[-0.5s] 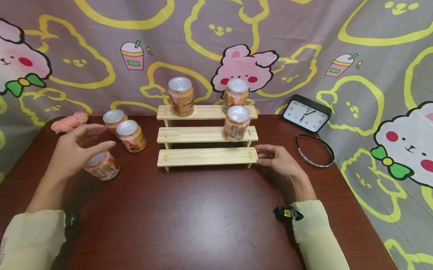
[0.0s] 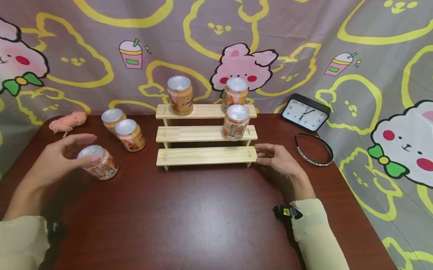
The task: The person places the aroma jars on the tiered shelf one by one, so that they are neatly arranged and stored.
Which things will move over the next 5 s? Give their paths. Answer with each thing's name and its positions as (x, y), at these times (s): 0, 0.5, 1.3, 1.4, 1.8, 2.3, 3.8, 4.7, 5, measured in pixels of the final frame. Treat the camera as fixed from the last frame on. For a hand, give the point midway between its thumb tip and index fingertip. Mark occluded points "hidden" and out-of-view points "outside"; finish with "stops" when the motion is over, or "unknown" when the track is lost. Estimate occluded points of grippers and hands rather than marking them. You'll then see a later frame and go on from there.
orange jar with silver lid: (99, 163) (99, 163) (100, 159) (100, 158) (102, 152) (107, 146) (157, 130) (178, 124) (179, 124)
left hand: (94, 148) (93, 155) (93, 150) (92, 149) (93, 142) (98, 135) (153, 119) (177, 115) (179, 114)

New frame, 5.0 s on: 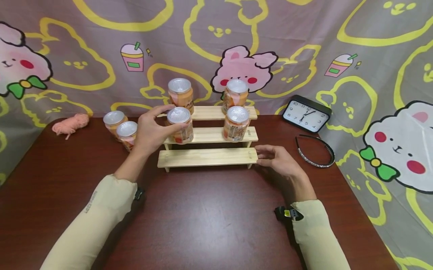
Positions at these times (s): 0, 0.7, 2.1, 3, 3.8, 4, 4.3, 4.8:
orange jar with silver lid: (127, 135) (127, 135) (127, 135) (133, 139) (132, 141) (133, 141) (135, 143) (137, 145)
left hand: (180, 116) (180, 114) (131, 122) (129, 130) (129, 132) (129, 132) (130, 133) (134, 136)

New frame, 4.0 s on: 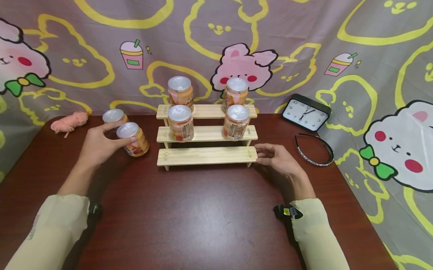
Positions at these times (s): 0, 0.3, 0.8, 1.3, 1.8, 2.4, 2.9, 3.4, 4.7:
orange jar with silver lid: (133, 140) (135, 141) (137, 143) (147, 146) (157, 147) (172, 150) (189, 154) (204, 153) (230, 147)
left hand: (128, 130) (130, 132) (133, 135) (142, 136) (154, 138) (171, 142) (189, 146) (204, 146) (232, 141)

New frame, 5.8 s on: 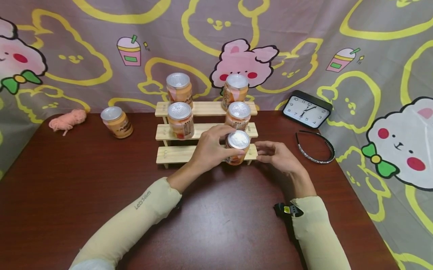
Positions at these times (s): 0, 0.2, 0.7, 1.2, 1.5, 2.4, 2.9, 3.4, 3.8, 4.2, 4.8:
left hand: (241, 143) (241, 143) (241, 143) (238, 143) (228, 143) (194, 139) (174, 131) (144, 122) (119, 115) (111, 114) (113, 112)

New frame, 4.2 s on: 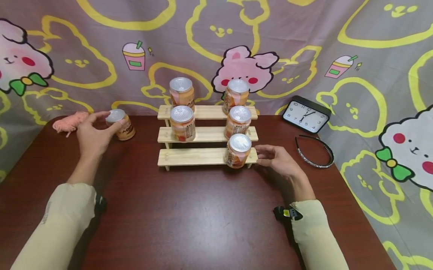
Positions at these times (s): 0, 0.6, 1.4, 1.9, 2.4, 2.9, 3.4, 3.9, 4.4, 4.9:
orange jar with silver lid: (120, 124) (120, 124) (120, 124) (118, 124) (120, 126) (124, 131) (133, 137) (144, 143) (159, 147) (170, 148)
left hand: (114, 116) (116, 114) (116, 114) (115, 113) (116, 116) (121, 121) (131, 127) (143, 134) (158, 138) (169, 141)

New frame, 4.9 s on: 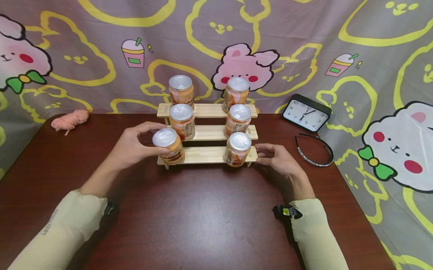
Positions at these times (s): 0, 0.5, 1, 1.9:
orange jar with silver lid: (169, 146) (176, 148) (178, 150) hidden
left hand: (168, 139) (175, 143) (178, 144) unknown

